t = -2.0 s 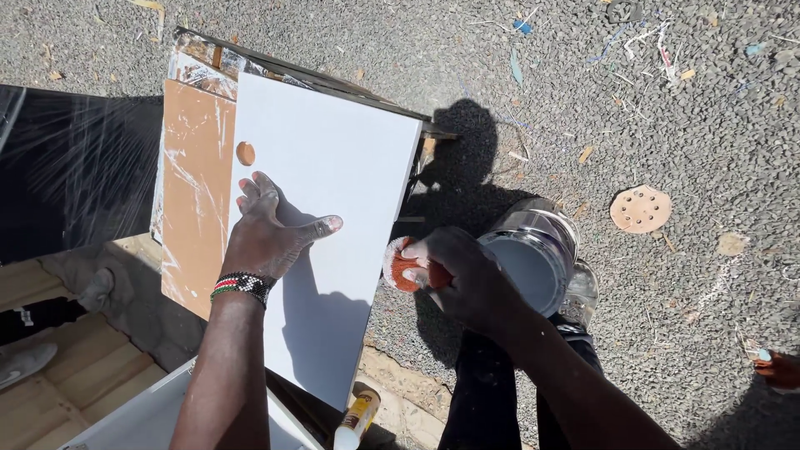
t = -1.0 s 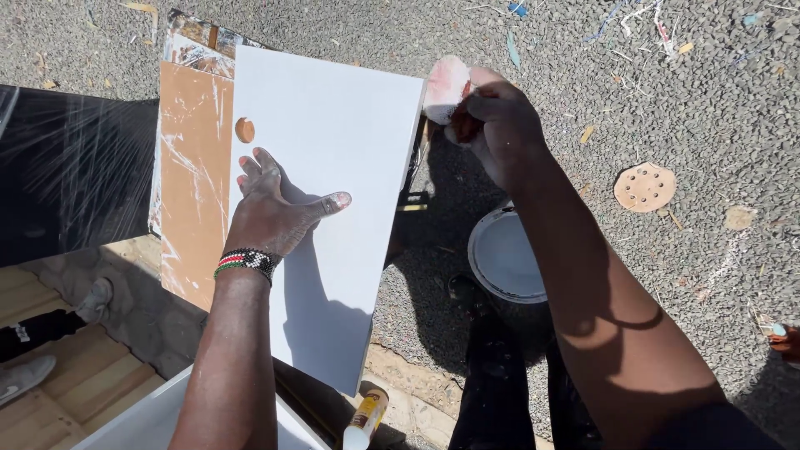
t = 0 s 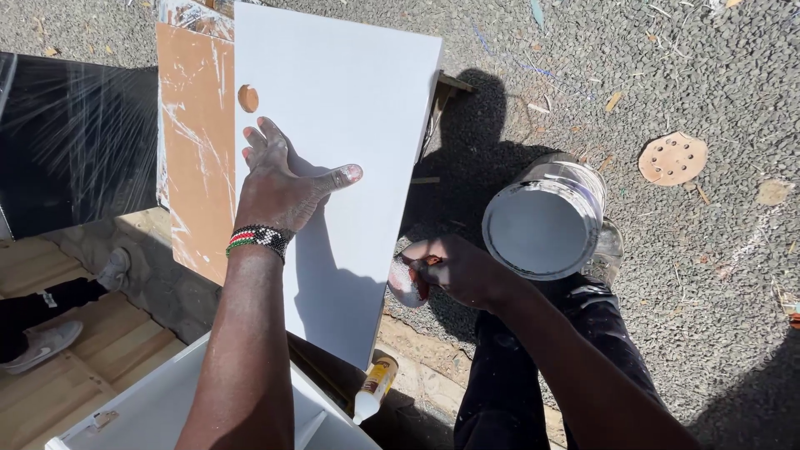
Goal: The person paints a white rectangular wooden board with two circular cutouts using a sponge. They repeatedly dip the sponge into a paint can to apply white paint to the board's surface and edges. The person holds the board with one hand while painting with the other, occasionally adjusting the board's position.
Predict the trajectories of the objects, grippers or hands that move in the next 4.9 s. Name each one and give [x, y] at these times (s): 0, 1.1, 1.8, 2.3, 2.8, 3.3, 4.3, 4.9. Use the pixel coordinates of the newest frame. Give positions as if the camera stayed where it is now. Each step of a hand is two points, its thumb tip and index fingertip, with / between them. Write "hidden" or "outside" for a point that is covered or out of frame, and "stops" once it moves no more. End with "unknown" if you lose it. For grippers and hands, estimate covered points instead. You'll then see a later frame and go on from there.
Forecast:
white board with two round cutouts: [328, 172] [345, 172] [334, 190] [361, 195] [325, 210] [315, 224] [305, 238] [305, 238]
orange paint sponge: [411, 275] [361, 388] [401, 375] [464, 329] [520, 268] [545, 209] [517, 245] [486, 261]
left hand: [361, 166]/[261, 120] [362, 173]/[261, 120] [274, 217]/[267, 198] [376, 341]/[369, 313] [392, 325]/[382, 294] [384, 315]/[382, 281] [482, 265]/[489, 250] [434, 297]/[440, 270]
right hand: [418, 267]/[409, 282] [365, 386]/[352, 396] [400, 372]/[394, 355] [475, 315]/[468, 298] [522, 270]/[530, 266] [541, 218]/[549, 202] [519, 238]/[517, 238] [491, 259]/[484, 259]

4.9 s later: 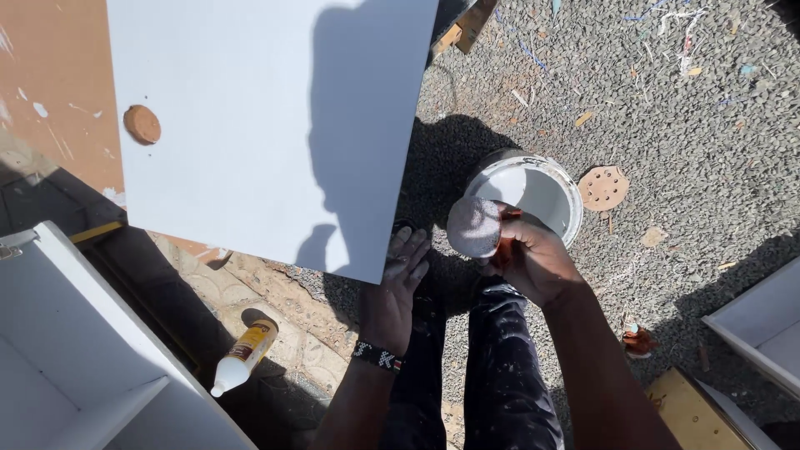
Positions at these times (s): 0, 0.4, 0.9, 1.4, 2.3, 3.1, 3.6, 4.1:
white board with two round cutouts: [265, 112] [271, 84] [263, 74] [273, 58] [272, 49] [267, 54] [262, 66] [309, 43]
orange paint sponge: [481, 230] [410, 260] [407, 276] [405, 299] [394, 277] [423, 335] [443, 267] [433, 81]
left hand: [406, 258]/[410, 228] [333, 246]/[339, 223] [322, 236]/[342, 217] [325, 237]/[354, 219] [326, 233]/[331, 216] [330, 258]/[332, 228] [273, 311]/[278, 298] outside/[336, 42]
right hand: [488, 229]/[479, 227] [425, 270]/[420, 255] [431, 289]/[414, 271] [411, 306]/[400, 293] [410, 267]/[393, 256] [427, 317]/[417, 320] [473, 271]/[436, 235] [458, 77]/[438, 54]

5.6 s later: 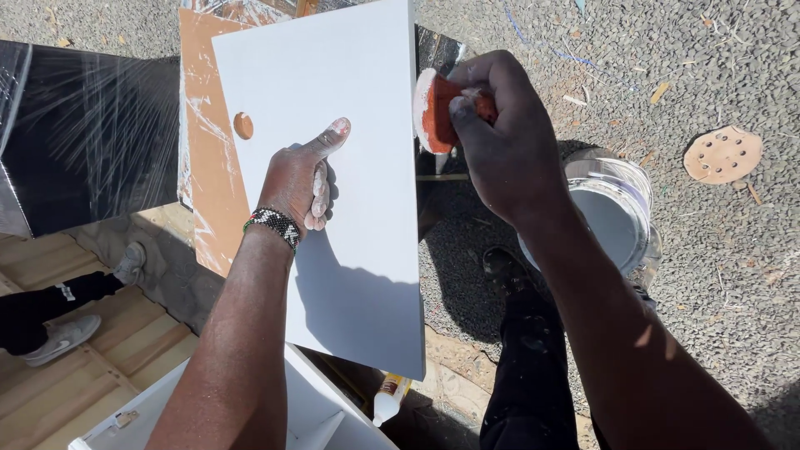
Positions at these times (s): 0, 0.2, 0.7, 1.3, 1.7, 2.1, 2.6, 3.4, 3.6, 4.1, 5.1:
white board with two round cutouts: [338, 181] [336, 182] [331, 183] [341, 201] [339, 262] stops
orange paint sponge: [439, 112] [426, 229] [442, 172] [547, 255] [579, 260] [554, 223] [557, 224] [561, 252] [554, 249] [559, 247] [604, 179]
open can of white paint: [598, 219] [598, 219] [598, 219] [598, 219] [598, 219] [598, 219] [598, 219] [598, 219] [598, 219] [598, 219] [579, 228]
left hand: [348, 121]/[316, 189] [346, 123]/[330, 185] [346, 123]/[325, 187] [336, 133]/[329, 193] [355, 251]/[380, 302] [499, 323]/[510, 323] [506, 310]/[518, 299] [550, 292]/[541, 259] [550, 289]/[542, 256] [520, 310]/[516, 276] [537, 276]/[530, 251]
right hand: [463, 105]/[458, 88] [441, 221]/[435, 217] [457, 165]/[442, 155] [561, 254]/[545, 250] [587, 251]/[576, 254] [558, 223]/[569, 233] [558, 221]/[559, 219] [572, 254]/[556, 251] [566, 254]/[557, 251] [568, 236]/[563, 237] [618, 181]/[608, 168]

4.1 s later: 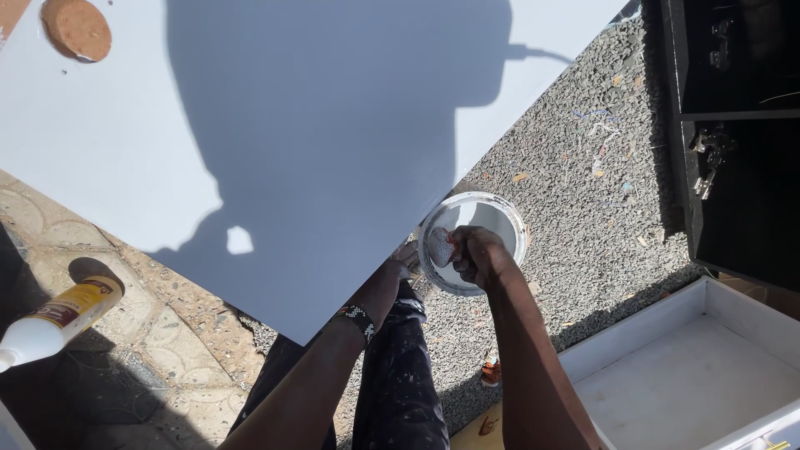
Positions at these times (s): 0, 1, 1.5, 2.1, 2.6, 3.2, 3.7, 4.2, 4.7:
white board with two round cutouts: [294, 106] [294, 106] [294, 106] [294, 106] [294, 106] [294, 106] [336, 36] [323, 29] outside
orange paint sponge: [444, 247] [536, 218] [556, 224] [568, 237] [550, 253] [616, 220] [510, 221] [545, 237] [510, 178]
open can of white paint: [472, 240] [462, 241] [475, 247] [482, 254] [472, 253] [462, 261] stops
left hand: [368, 287]/[370, 251] [406, 263]/[400, 236] [437, 282]/[438, 287] [454, 281]/[450, 272] [436, 271]/[436, 269] [453, 395]/[421, 425] [205, 248]/[232, 221] [241, 260]/[239, 214] [168, 192]/[232, 193]
right hand: [457, 243]/[454, 241] [549, 226]/[544, 212] [571, 234]/[565, 241] [583, 247]/[580, 250] [564, 260]/[564, 266] [576, 280]/[601, 204] [482, 290]/[507, 249] [495, 302]/[539, 226] [541, 203]/[504, 165]

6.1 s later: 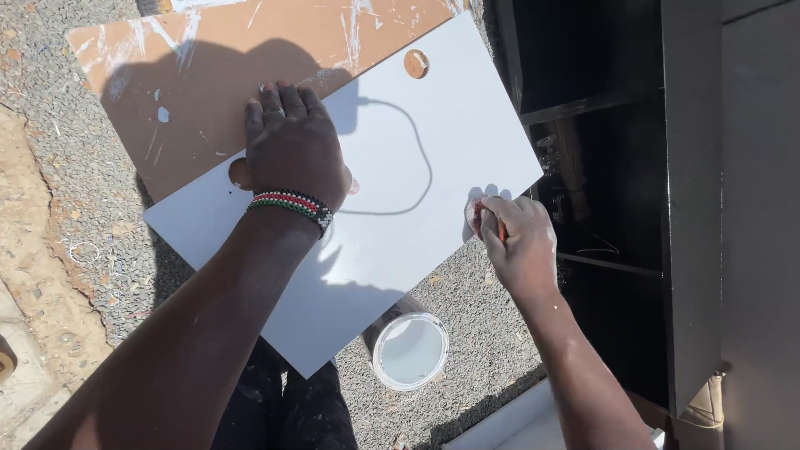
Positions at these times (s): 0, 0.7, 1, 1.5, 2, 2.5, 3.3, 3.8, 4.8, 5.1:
white board with two round cutouts: [362, 200] [372, 184] [376, 183] [364, 187] [371, 185] [374, 191] [377, 265] stops
orange paint sponge: [482, 219] [426, 274] [393, 297] [546, 161] [313, 341] [364, 281] [409, 366] [404, 333] [396, 363] [397, 356]
left hand: [349, 192]/[301, 88] [351, 191]/[298, 85] [355, 194]/[299, 86] [349, 199]/[299, 88] [341, 189]/[298, 89] [351, 195]/[300, 94] [366, 421]/[370, 410] [364, 377]/[354, 356] [364, 359]/[364, 344] [368, 364]/[369, 350]
right hand: [489, 217]/[483, 203] [428, 284]/[428, 263] [396, 289]/[397, 293] [551, 150]/[545, 146] [312, 355]/[300, 340] [375, 276]/[371, 278] [408, 374]/[414, 352] [401, 335]/[405, 330] [398, 355]/[397, 350] [406, 354]/[405, 356]

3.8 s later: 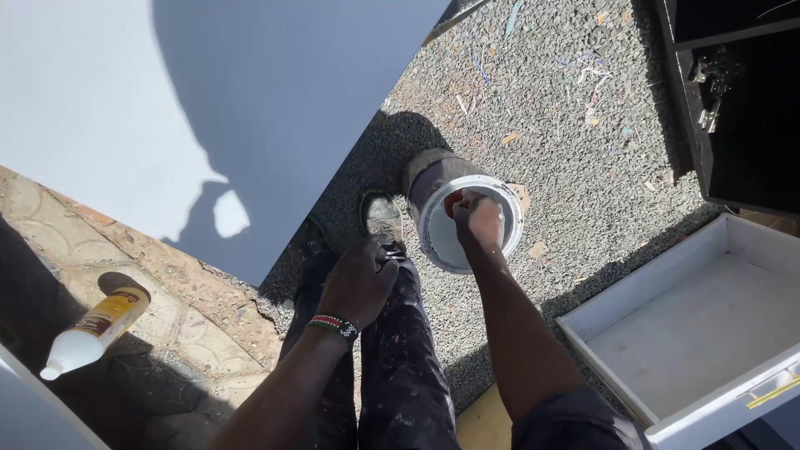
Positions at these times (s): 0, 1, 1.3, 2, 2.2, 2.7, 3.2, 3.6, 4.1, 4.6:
white board with two round cutouts: [200, 87] [200, 87] [200, 87] [200, 87] [200, 87] outside outside outside outside outside
orange paint sponge: [456, 204] [453, 240] [449, 232] [598, 41] outside outside outside outside [121, 98] outside
left hand: [395, 262]/[385, 240] [406, 243]/[409, 226] [410, 247]/[413, 231] [391, 258]/[338, 290] outside outside outside outside outside outside
right hand: [452, 207]/[459, 200] [453, 231]/[453, 225] [461, 228]/[461, 231] [614, 63]/[575, 17] outside outside outside outside [111, 98]/[124, 91] [7, 238]/outside

